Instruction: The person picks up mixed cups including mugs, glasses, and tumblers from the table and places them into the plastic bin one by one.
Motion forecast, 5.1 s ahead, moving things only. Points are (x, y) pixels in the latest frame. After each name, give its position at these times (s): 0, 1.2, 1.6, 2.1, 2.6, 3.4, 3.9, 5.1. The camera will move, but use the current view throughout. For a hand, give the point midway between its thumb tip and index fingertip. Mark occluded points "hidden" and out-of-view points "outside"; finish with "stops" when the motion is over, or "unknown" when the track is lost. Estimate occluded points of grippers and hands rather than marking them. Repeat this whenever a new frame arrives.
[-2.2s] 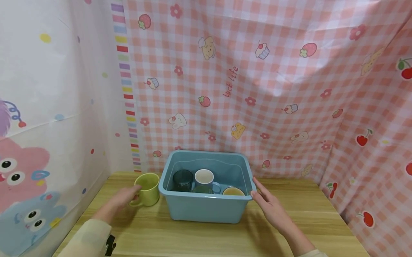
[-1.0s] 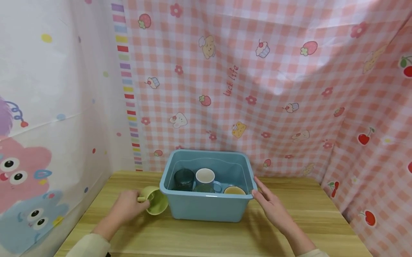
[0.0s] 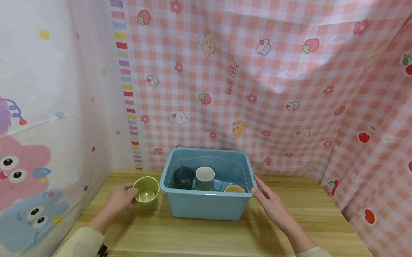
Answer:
light green mug: (146, 191) (158, 145) (178, 142) (201, 144) (217, 148) (230, 160) (233, 165) (233, 172)
left hand: (138, 183) (151, 141) (170, 138) (193, 140) (208, 144) (220, 154) (224, 163) (223, 173)

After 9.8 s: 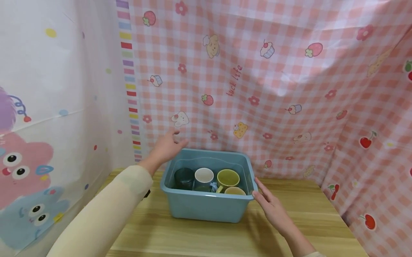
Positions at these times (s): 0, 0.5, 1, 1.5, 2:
left hand: (184, 136) (176, 135) (168, 139) (152, 148) (142, 167)

